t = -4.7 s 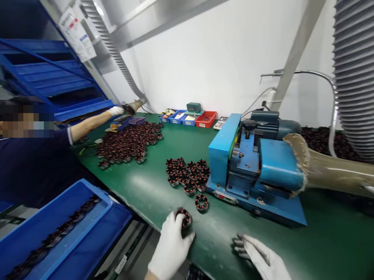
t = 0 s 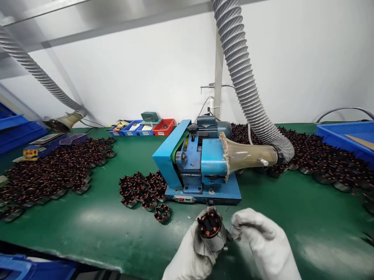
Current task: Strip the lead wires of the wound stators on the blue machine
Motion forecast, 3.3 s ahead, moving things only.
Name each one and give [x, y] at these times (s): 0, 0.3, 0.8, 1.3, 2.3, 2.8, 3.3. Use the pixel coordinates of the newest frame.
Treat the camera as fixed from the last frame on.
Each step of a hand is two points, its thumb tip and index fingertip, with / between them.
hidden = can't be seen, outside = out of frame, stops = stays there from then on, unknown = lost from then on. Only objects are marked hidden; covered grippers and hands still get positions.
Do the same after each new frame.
black stator with copper windings: [211, 229] [216, 238] [230, 249] [215, 198] [205, 224] [89, 216] [85, 189]
black stator with copper windings: [129, 200] [129, 200] [129, 200] [129, 200] [129, 200] [129, 200] [152, 246]
right hand: [236, 226]/[234, 218] [231, 219]/[227, 217] [235, 204]/[230, 204] [207, 204]/[213, 189] [202, 239]/[210, 211] unknown

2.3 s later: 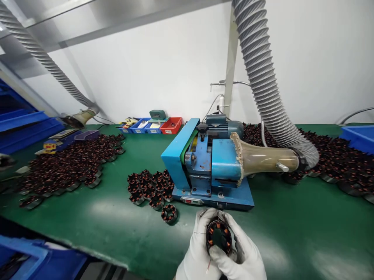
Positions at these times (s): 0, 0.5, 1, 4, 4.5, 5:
black stator with copper windings: [219, 237] [105, 211] [96, 185] stops
black stator with copper windings: [137, 197] [137, 197] [158, 249] [226, 251] [229, 261] [234, 254]
left hand: [217, 246]/[210, 216] [116, 222]/[95, 218] [156, 258]/[157, 235] [238, 275]/[222, 227] [242, 270]/[226, 232] [247, 273]/[231, 229]

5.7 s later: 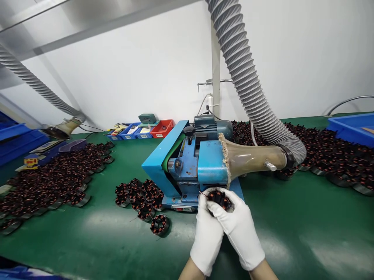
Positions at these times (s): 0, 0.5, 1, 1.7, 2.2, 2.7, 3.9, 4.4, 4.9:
black stator with copper windings: [218, 201] [204, 245] [209, 260] [214, 271] [221, 273] [215, 210] [143, 261] [86, 225] [63, 215]
left hand: [218, 202]/[215, 192] [226, 275]/[211, 225] [197, 263]/[215, 243] [207, 243]/[215, 240] outside/[225, 242] [221, 211]/[212, 197] [111, 262]/[149, 252] [83, 235]/[78, 232] [164, 240]/[155, 223]
right hand: [209, 201]/[211, 193] [229, 264]/[222, 226] [216, 274]/[215, 249] [222, 256]/[220, 242] [224, 224]/[223, 229] [210, 210]/[213, 196] unknown

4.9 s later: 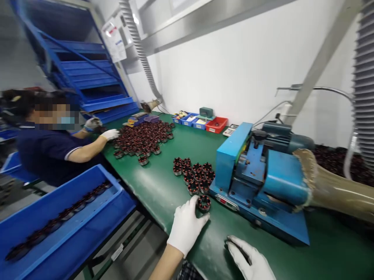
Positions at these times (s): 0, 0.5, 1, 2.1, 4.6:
black stator with copper windings: [203, 204] [242, 244] outside [274, 235] [272, 229]
left hand: [206, 215]/[200, 198] [243, 257]/[239, 229] outside/[289, 263] [271, 235]/[265, 213] [270, 223]/[268, 211]
right hand: [229, 244]/[225, 238] [256, 238]/[251, 231] [316, 241]/[321, 266] [267, 227]/[270, 217] [262, 227]/[266, 210]

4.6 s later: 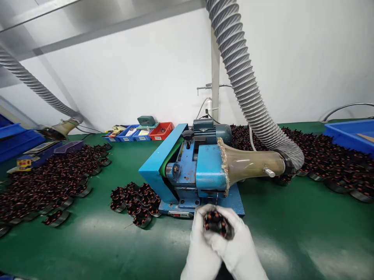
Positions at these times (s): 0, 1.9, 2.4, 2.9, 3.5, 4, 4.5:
black stator with copper windings: [217, 224] [213, 244] [213, 208] [212, 227] [212, 243] [112, 252] [70, 204]
black stator with copper windings: [142, 219] [142, 219] [142, 219] [142, 219] [142, 219] [142, 219] [153, 250]
left hand: [214, 219]/[211, 208] [224, 255]/[206, 222] [216, 208]/[210, 196] [217, 230]/[208, 212] [212, 245]/[204, 217] [118, 253]/[102, 246] [159, 261]/[159, 246]
right hand: [206, 230]/[208, 209] [223, 231]/[225, 212] [207, 205]/[210, 194] [207, 232]/[213, 212] [207, 244]/[213, 221] unknown

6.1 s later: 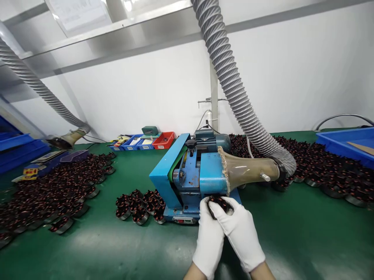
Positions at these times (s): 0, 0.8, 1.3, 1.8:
black stator with copper windings: [219, 207] [220, 263] [218, 237] [217, 218]
left hand: [221, 207]/[213, 199] outside/[217, 236] unknown
right hand: [212, 202]/[213, 200] [253, 213]/[254, 235] [249, 209]/[246, 207] [207, 218]/[210, 204]

